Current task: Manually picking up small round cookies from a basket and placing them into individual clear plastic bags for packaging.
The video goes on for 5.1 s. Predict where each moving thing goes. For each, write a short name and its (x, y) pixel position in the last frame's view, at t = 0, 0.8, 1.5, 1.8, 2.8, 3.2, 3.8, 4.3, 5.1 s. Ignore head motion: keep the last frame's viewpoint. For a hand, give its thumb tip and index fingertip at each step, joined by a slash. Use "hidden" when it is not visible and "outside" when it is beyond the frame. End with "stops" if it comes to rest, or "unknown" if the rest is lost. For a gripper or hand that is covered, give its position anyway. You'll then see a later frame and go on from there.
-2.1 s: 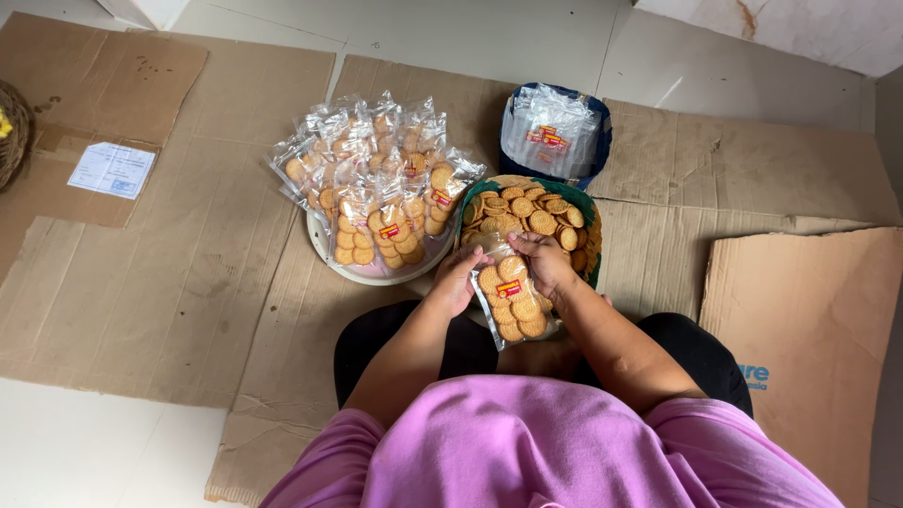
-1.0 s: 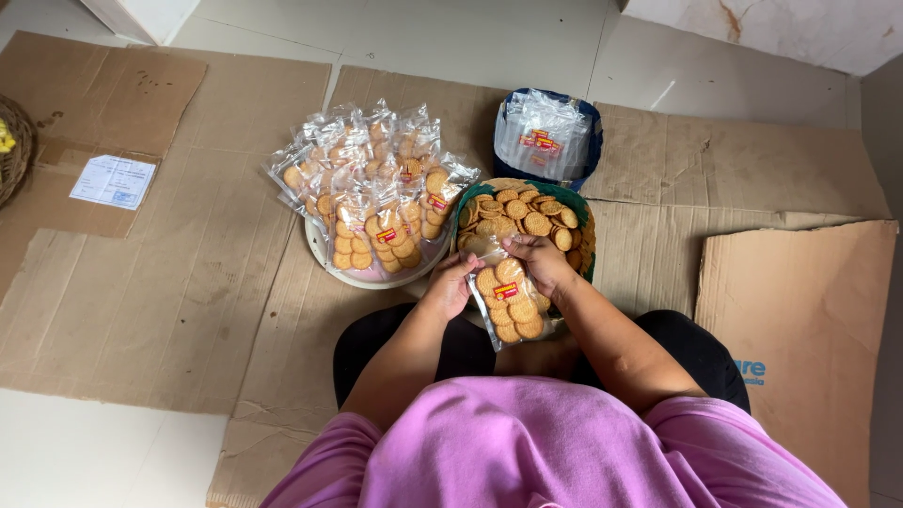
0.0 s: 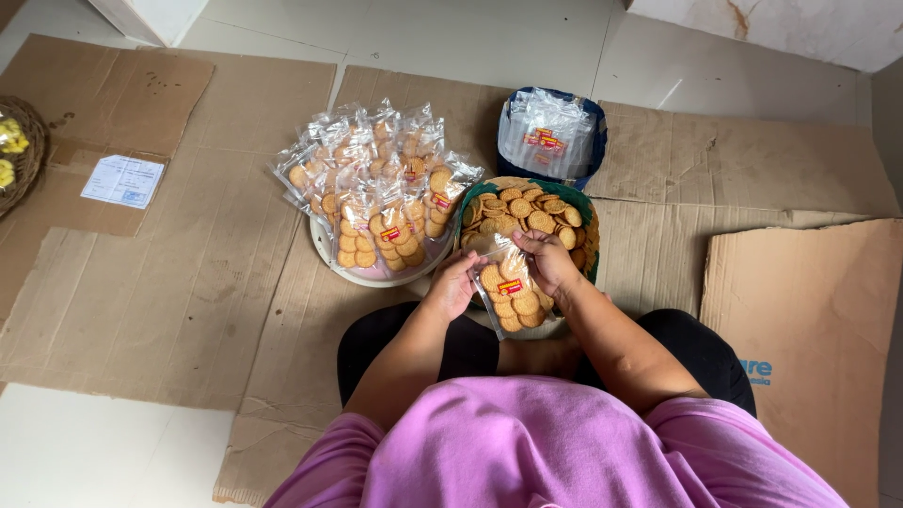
clear plastic bag full of cookies: (511, 289) (505, 296) (497, 298) (485, 281) (415, 229) (402, 241) (394, 240) stops
clear plastic bag with red label: hidden hidden hidden hidden hidden hidden (549, 133) (545, 147) (530, 209)
left hand: (473, 251)/(474, 256) (477, 256)/(479, 258) (464, 255)/(465, 257) (447, 252)/(446, 255) (425, 323)/(422, 317) (427, 318)/(425, 314) (429, 310)/(427, 306) (428, 301)/(427, 300) (428, 319)/(427, 312)
right hand: (508, 228)/(515, 241) (497, 237)/(505, 252) (492, 252)/(504, 256) (491, 241)/(495, 244) (425, 188)/(423, 197) (416, 214)/(413, 210) (518, 158)/(534, 142) (517, 180)/(539, 149) (558, 250)/(544, 225)

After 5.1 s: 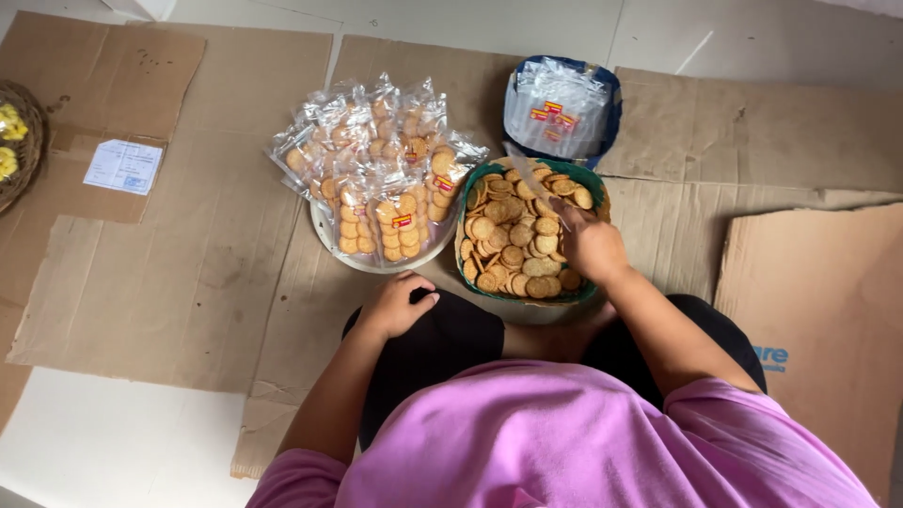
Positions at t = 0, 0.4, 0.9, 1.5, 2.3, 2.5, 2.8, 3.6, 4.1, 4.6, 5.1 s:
clear plastic bag with red label: (538, 186) (481, 232) (476, 271) (482, 277) (493, 281) (497, 278) (476, 252) (484, 270) (494, 280) stops
small round cookie: hidden hidden hidden hidden hidden hidden hidden (545, 224) (511, 235) (494, 245) (487, 249)
left hand: (432, 301)/(430, 293) (435, 226)/(469, 220) (447, 237)/(483, 230) (462, 243)/(509, 247) (482, 275)/(518, 249) (494, 261)/(517, 245) (460, 238)/(493, 226) (470, 245)/(501, 251) (486, 250)/(519, 251) (493, 256)/(495, 242) (497, 269)/(493, 241)
right hand: (567, 230)/(552, 204) (523, 280)/(503, 267) (489, 283)/(491, 243) (499, 250)/(500, 226) (527, 261)/(531, 257) (530, 257)/(531, 253) (538, 197)/(536, 186) (558, 223)/(561, 210) (525, 249)/(527, 233) (501, 254)/(507, 238) (500, 228)/(495, 224)

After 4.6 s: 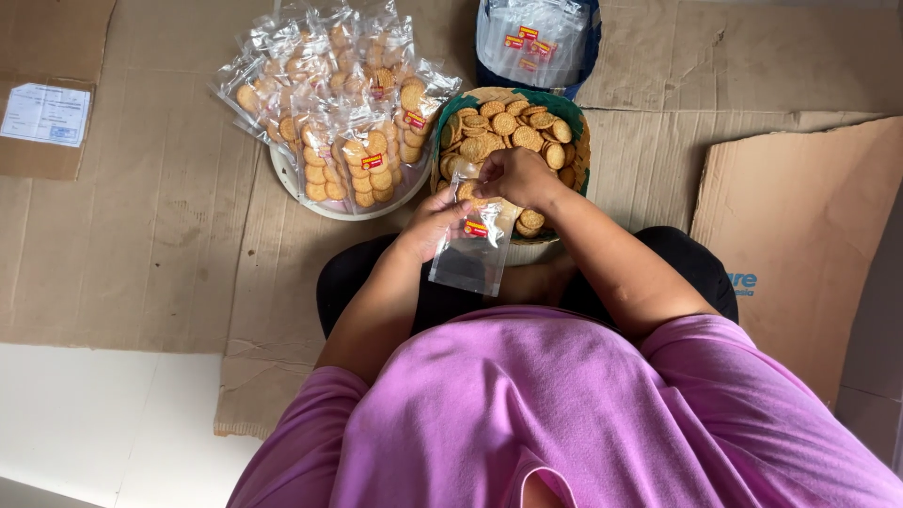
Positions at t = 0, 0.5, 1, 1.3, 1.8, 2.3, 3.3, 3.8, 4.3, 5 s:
clear plastic bag with red label: (474, 230) (470, 223) (471, 217) (473, 223) (475, 226) (470, 223) (474, 211) (471, 191) (469, 194) (469, 184)
small round cookie: (470, 192) (463, 197) (460, 191) (465, 199) (471, 205) (466, 199) (476, 187) (482, 174) (467, 181) (472, 179)
small round cookie: hidden hidden hidden (524, 159) (504, 156) (496, 188) (498, 198) (488, 196) (468, 202) (474, 195)
left hand: (470, 203)/(471, 190) (475, 216)/(469, 188) (468, 202)/(461, 189) (477, 212)/(473, 190) (480, 217)/(479, 193) (474, 207)/(472, 182) (462, 192)/(465, 165) (438, 184)/(456, 181) (444, 186)/(456, 177) (451, 197)/(455, 190)
right hand: (478, 201)/(483, 184) (476, 173)/(470, 169) (535, 221)/(546, 217) (526, 161)/(529, 144) (503, 161)/(510, 137) (495, 197)/(488, 180) (495, 189)/(497, 177) (515, 194)/(508, 180) (499, 207)/(487, 190) (485, 183)/(486, 174)

